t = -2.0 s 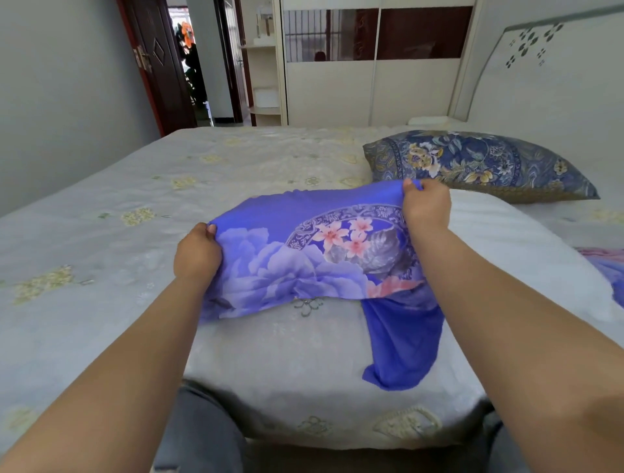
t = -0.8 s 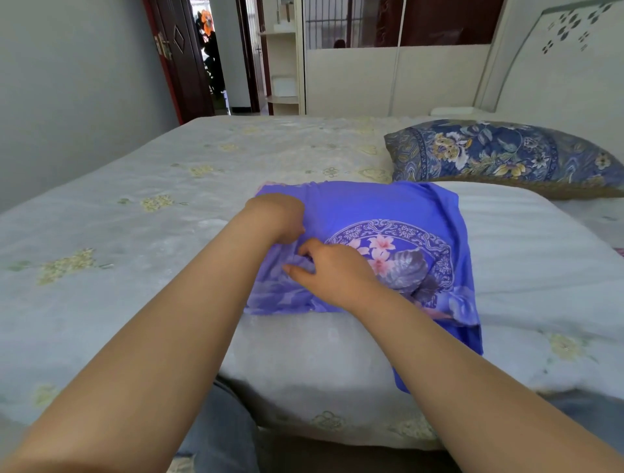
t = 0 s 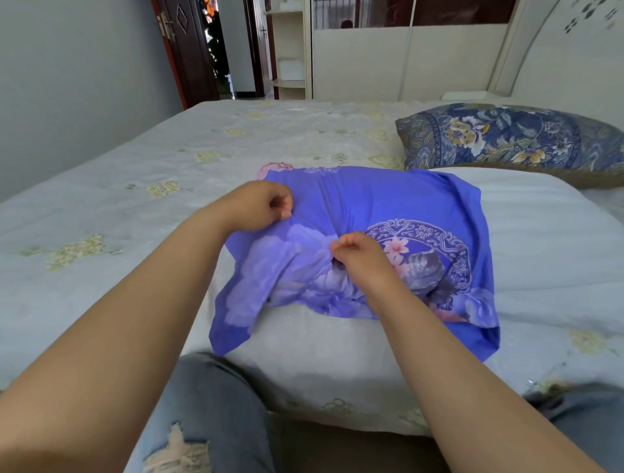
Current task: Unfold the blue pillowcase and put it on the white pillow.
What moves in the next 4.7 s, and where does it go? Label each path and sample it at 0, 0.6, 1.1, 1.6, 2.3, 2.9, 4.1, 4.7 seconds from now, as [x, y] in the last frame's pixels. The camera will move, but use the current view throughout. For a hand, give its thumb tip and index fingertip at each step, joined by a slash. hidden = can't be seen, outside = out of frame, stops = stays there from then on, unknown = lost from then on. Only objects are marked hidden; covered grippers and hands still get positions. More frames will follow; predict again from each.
blue floral pillowcase: [361, 229] [376, 211] [369, 229] [367, 239] [380, 217] [353, 225] [342, 217] [338, 223]
white pillow: [527, 239] [536, 238] [545, 241] [545, 232] [543, 235] [503, 226] [536, 225] [579, 233]
left hand: [281, 216]/[283, 216] [303, 227]/[290, 233] [323, 218]/[308, 230] [313, 226]/[314, 246] [363, 165]/[325, 175] [285, 224]/[265, 247] [216, 199]/[221, 200] [210, 217]/[213, 220]
right hand: [332, 245]/[336, 251] [322, 223]/[343, 242] [351, 247]/[343, 241] [328, 259]/[342, 273] [368, 217]/[343, 238] [313, 231]/[312, 243] [487, 252]/[484, 257] [475, 171]/[474, 186]

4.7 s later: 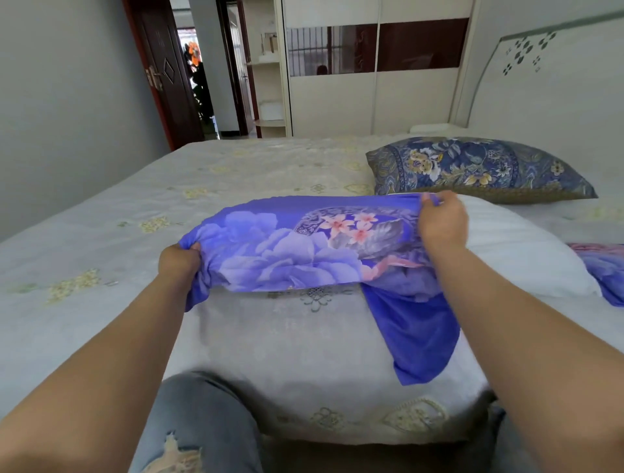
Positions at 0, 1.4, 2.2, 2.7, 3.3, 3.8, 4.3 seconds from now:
blue floral pillowcase: [314, 244] [334, 259] [321, 267] [314, 274] [315, 273] [312, 280] [314, 280]
white pillow: [507, 239] [493, 240] [464, 227] [474, 234] [475, 237] [473, 233] [478, 230]
left hand: [199, 246]/[203, 248] [286, 219]/[274, 213] [287, 210]/[277, 223] [259, 201]/[262, 207] [308, 190]/[305, 189] [264, 205]/[275, 193] [269, 191]/[260, 203]
right hand: [423, 194]/[425, 206] [428, 210]/[437, 210] [334, 204]/[352, 212] [348, 217]/[361, 222] [346, 233]/[345, 242] [345, 223]/[349, 237] [341, 218]/[350, 236]

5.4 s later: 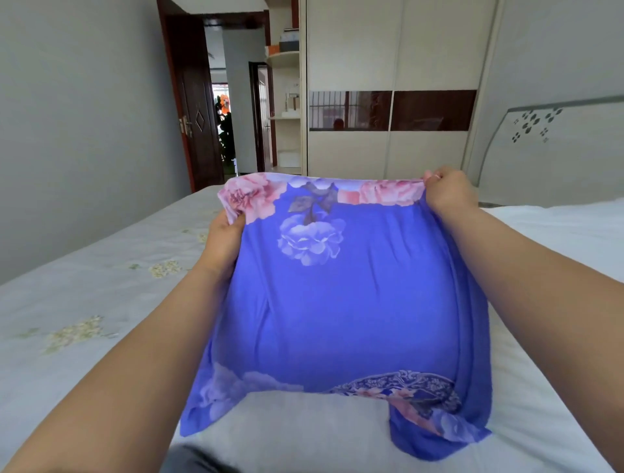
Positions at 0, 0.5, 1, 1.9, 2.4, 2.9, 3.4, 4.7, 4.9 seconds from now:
blue floral pillowcase: [346, 297] [344, 308] [347, 313] [337, 313] [336, 308] [337, 309] [340, 321] [336, 329] [334, 336]
white pillow: [546, 244] [547, 338] [556, 361] [589, 279] [566, 289] [567, 285] [533, 312] [534, 330] [541, 335]
left hand: [253, 206]/[261, 210] [242, 223]/[248, 225] [272, 214]/[267, 218] [298, 217]/[291, 224] [247, 204]/[249, 190] [261, 222]/[258, 231] [234, 208]/[271, 241] [258, 239]/[275, 242] [270, 260]/[280, 262]
right hand: [426, 177]/[428, 189] [438, 198]/[471, 215] [436, 222]/[441, 230] [399, 251]/[440, 241] [437, 232]/[443, 237] [429, 230]/[454, 233] [288, 254]/[308, 264] [328, 266]/[329, 271] [314, 263]/[322, 269]

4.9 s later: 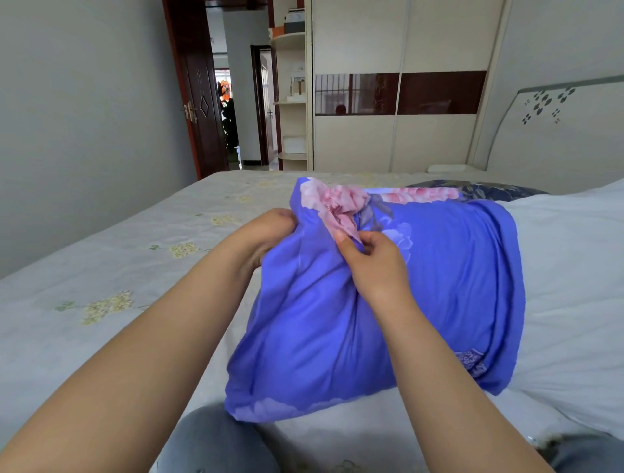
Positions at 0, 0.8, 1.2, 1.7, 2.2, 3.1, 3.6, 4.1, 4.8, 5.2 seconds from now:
blue floral pillowcase: [361, 302] [371, 318] [360, 326] [356, 316] [354, 278] [357, 285] [354, 296] [359, 293] [345, 270] [324, 201]
white pillow: [561, 293] [574, 298] [562, 294] [547, 295] [546, 223] [524, 315] [519, 265] [550, 287] [511, 280] [437, 294]
left hand: [296, 233]/[307, 234] [340, 232]/[346, 230] [308, 246]/[313, 245] [304, 232]/[300, 240] [259, 177]/[268, 182] [240, 218]/[245, 212] [262, 277]/[257, 281] [251, 260]/[245, 255] [310, 294]/[337, 267] [303, 219]/[288, 188]
right hand: [343, 233]/[348, 240] [364, 248]/[353, 245] [355, 244]/[334, 251] [346, 210]/[333, 231] [436, 176]/[456, 196] [468, 191]/[476, 205] [439, 242]/[444, 256] [489, 252]/[497, 261] [425, 296]/[420, 275] [390, 211]/[390, 204]

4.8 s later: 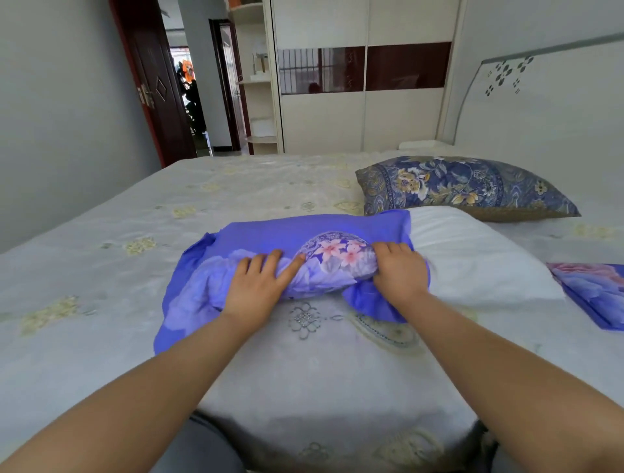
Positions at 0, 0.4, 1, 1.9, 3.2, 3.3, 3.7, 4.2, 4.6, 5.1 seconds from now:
blue floral pillowcase: [302, 256] [271, 185] [326, 237] [321, 242] [332, 252] [331, 233] [323, 224] [317, 224] [327, 236] [333, 297]
white pillow: [463, 254] [390, 274] [348, 350] [343, 383] [350, 372] [344, 343] [331, 306] [326, 313] [338, 318] [338, 318]
left hand: [267, 283]/[293, 253] [249, 206]/[228, 172] [354, 263]/[346, 264] [312, 292]/[310, 254] [288, 290]/[292, 297] [288, 256]/[287, 261] [281, 257]/[288, 242] [287, 252]/[274, 257] [219, 277]/[239, 259] [253, 383]/[273, 387]
right hand: [384, 275]/[380, 255] [342, 192]/[342, 185] [385, 257]/[389, 263] [349, 267]/[345, 267] [369, 296]/[398, 268] [368, 261]/[395, 235] [363, 244]/[358, 226] [350, 240]/[364, 229] [456, 244]/[432, 228] [501, 367]/[487, 344]

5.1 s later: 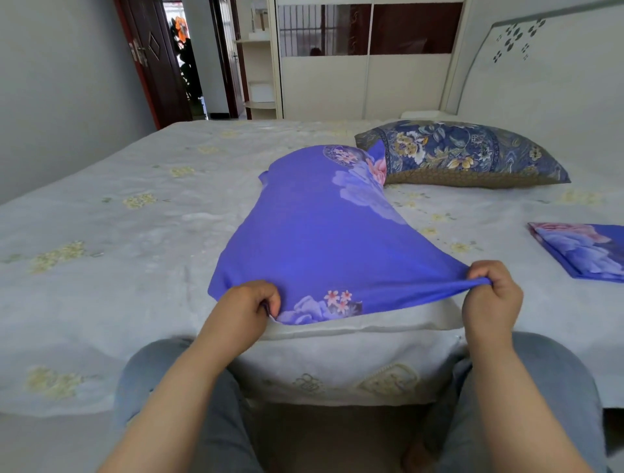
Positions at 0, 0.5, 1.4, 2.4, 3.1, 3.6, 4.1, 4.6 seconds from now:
blue floral pillowcase: [327, 239] [325, 237] [324, 234] [321, 253] [317, 256] [334, 132] [363, 181] [361, 180]
white pillow: [390, 320] [390, 320] [390, 320] [356, 366] [331, 295] [313, 244] [333, 234] [351, 223]
left hand: [252, 312]/[271, 313] [210, 304]/[231, 307] [341, 320]/[343, 247] [324, 353]/[333, 345] [320, 353]/[296, 290] [343, 266]/[352, 266] [302, 288]/[303, 284] [254, 291]/[265, 302]
right hand: [476, 303]/[465, 282] [453, 313]/[436, 303] [466, 292]/[443, 287] [411, 308]/[406, 293] [398, 289]/[399, 294] [255, 195]/[255, 158] [342, 266]/[364, 226] [302, 286]/[283, 238]

